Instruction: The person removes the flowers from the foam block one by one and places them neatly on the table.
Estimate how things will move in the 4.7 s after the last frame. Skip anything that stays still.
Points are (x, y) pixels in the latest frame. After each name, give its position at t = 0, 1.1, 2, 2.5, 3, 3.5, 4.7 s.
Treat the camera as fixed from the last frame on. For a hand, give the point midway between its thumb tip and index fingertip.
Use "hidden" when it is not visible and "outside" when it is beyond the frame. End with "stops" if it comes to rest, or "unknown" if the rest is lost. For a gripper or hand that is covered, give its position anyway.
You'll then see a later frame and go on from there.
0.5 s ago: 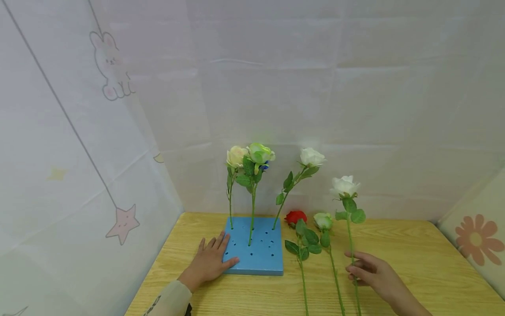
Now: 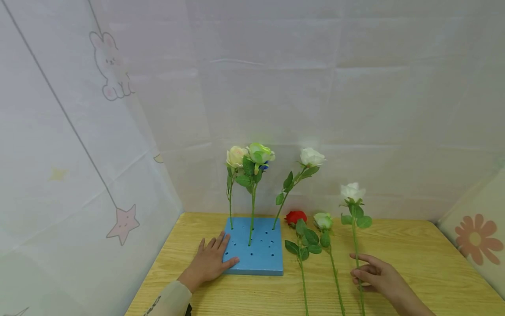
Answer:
white rose with pointed petals: (354, 225) (350, 240) (349, 245) (350, 245) (344, 245) stops
right hand: (346, 263) (348, 270) (348, 274) (349, 271) (349, 262) (331, 245) (289, 225)

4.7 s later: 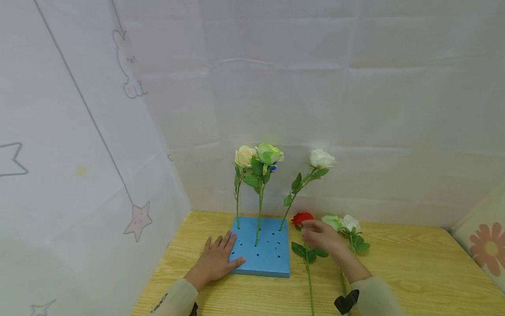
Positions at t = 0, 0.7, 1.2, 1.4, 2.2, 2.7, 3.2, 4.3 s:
large light green rose: (262, 188) (262, 188) (262, 188) (262, 188) (262, 188) (260, 188) (263, 182) (290, 185)
right hand: (296, 227) (278, 221) (265, 217) (260, 217) (250, 215) (247, 216) (251, 210) (276, 219)

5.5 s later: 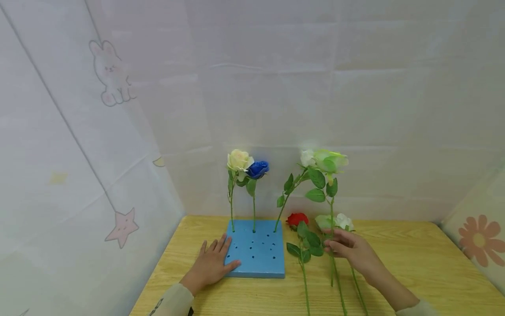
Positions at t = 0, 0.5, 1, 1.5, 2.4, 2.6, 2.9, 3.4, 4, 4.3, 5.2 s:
large light green rose: (331, 200) (352, 206) (365, 215) (376, 226) (378, 243) (379, 246) stops
right hand: (320, 237) (341, 244) (360, 253) (373, 262) (379, 278) (378, 280) (377, 282) (382, 279) (366, 255) (356, 249) (325, 232)

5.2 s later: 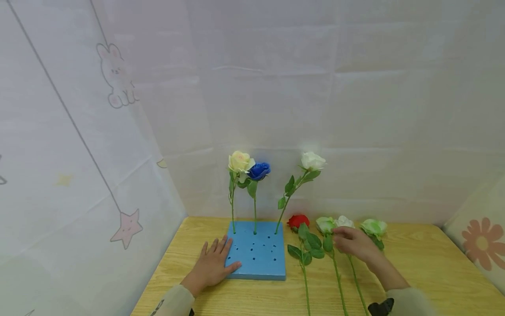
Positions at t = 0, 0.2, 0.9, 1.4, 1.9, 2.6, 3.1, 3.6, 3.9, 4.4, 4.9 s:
white rose with rounded bloom: (295, 187) (295, 187) (295, 187) (295, 187) (295, 187) (295, 187) (292, 184) (295, 180) (299, 180) (309, 186) (326, 196)
right hand: (326, 234) (317, 230) (300, 218) (292, 213) (280, 210) (273, 211) (271, 209) (275, 205) (282, 207) (295, 219) (313, 232)

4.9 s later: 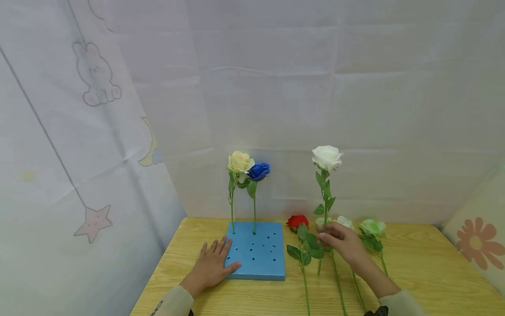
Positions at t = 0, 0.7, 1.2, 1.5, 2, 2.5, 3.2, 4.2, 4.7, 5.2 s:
white rose with rounded bloom: (326, 197) (354, 203) (372, 213) (380, 218) (396, 226) (407, 236) (414, 245) (412, 253) (403, 255) (403, 257)
right hand: (312, 232) (341, 241) (362, 249) (375, 254) (389, 262) (402, 270) (412, 275) (410, 278) (399, 285) (403, 285)

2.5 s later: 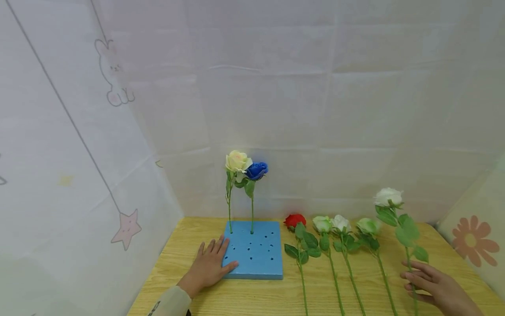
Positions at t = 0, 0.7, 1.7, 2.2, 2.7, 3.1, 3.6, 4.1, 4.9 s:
white rose with rounded bloom: (403, 234) (410, 243) (408, 251) (399, 253) stops
right hand: (398, 269) (408, 273) (405, 276) (395, 283) (399, 283) (398, 273) (368, 252) (343, 240) (312, 226)

